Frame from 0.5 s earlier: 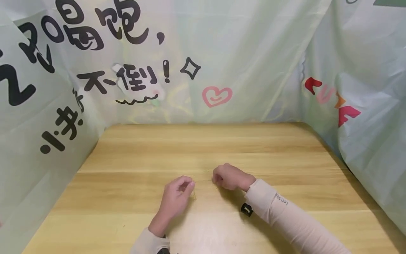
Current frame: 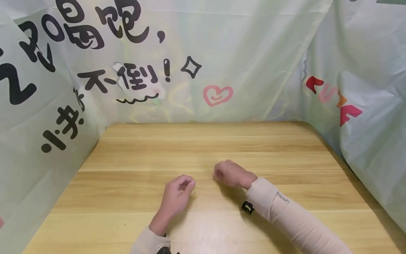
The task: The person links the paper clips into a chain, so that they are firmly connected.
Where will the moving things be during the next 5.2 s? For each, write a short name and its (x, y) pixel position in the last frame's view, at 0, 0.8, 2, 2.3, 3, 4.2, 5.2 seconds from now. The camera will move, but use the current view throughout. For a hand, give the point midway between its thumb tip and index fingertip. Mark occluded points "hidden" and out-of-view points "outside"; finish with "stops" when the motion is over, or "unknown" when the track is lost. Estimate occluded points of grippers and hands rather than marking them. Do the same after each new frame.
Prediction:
yellow paper clip chain: (194, 192) (193, 191) (193, 190) (193, 191) (193, 187) (192, 182) (194, 181)
yellow paper clip: (214, 177) (211, 174) (206, 167) (206, 167) (201, 170) (197, 174) (198, 174)
right hand: (221, 178) (213, 174) (206, 171) (204, 172) (202, 171) (201, 179) (200, 172)

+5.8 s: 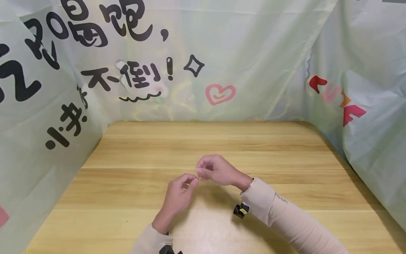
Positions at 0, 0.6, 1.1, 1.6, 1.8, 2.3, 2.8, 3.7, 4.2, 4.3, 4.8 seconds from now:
yellow paper clip: hidden hidden hidden hidden (213, 172) (213, 170) (208, 171) (201, 171) (198, 173) stops
right hand: (200, 173) (208, 169) (219, 179) (223, 179) (220, 178) (215, 174) (211, 175) (203, 173) (200, 175) stops

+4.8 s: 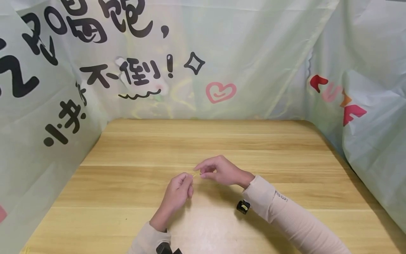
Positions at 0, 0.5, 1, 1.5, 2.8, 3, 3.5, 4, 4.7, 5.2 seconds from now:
yellow paper clip chain: (193, 176) (194, 176) (195, 176) (198, 183) (198, 187) stops
left hand: (196, 182) (196, 183) (197, 182) (201, 182) (204, 184) stops
right hand: (201, 175) (201, 174) (205, 172) (204, 167) (199, 167) (203, 162) (210, 160) (211, 166) (215, 170) (210, 161)

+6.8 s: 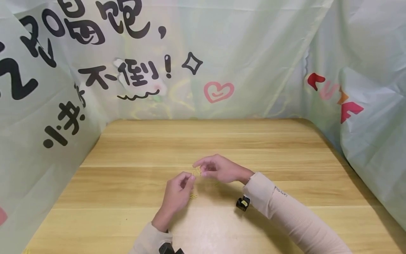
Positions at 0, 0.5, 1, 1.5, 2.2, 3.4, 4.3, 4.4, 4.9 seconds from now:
right hand: (201, 172) (200, 173) (199, 170) (203, 168) (199, 172) (224, 184) (213, 177) (211, 175) (209, 174)

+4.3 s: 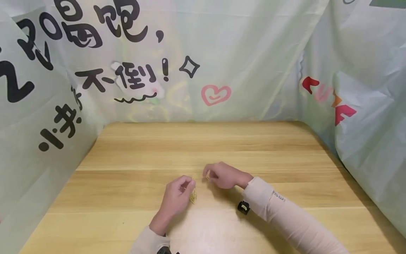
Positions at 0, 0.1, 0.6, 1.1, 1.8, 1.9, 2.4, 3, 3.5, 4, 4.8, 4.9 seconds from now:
yellow paper clip chain: (192, 196) (193, 196) (193, 195) (193, 195) (193, 194) (193, 194) (193, 194) (193, 194) (192, 195) (192, 194) (196, 177) (196, 177)
yellow paper clip: (207, 176) (206, 173) (203, 171) (203, 173) (199, 170) (200, 169) (201, 169) (198, 172) (197, 173) (195, 174) (200, 163) (200, 162)
right hand: (210, 179) (209, 177) (206, 176) (206, 176) (204, 168) (204, 168) (201, 172) (199, 174) (197, 175) (196, 176) (201, 160) (201, 157)

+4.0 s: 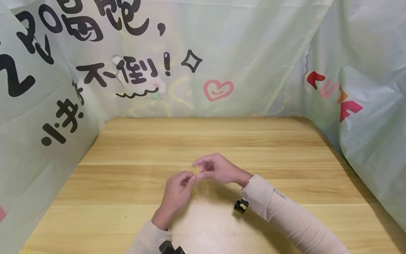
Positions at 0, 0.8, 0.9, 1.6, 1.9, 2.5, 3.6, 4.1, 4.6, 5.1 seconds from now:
yellow paper clip chain: (193, 190) (198, 173) (198, 174) (198, 161) (204, 153) (209, 141) (211, 148) (209, 150) (212, 167) (206, 176)
yellow paper clip: (197, 170) (202, 160) (202, 159) (202, 134) (205, 117) (226, 96) (256, 142) (249, 145) hidden hidden
left hand: (199, 180) (204, 176) (205, 175) (211, 184) (214, 190) (203, 183) (167, 154) (170, 147) (183, 148) (197, 147)
right hand: (198, 173) (203, 157) (203, 153) (203, 126) (206, 108) (229, 89) (262, 134) (253, 139) (237, 142) (218, 151)

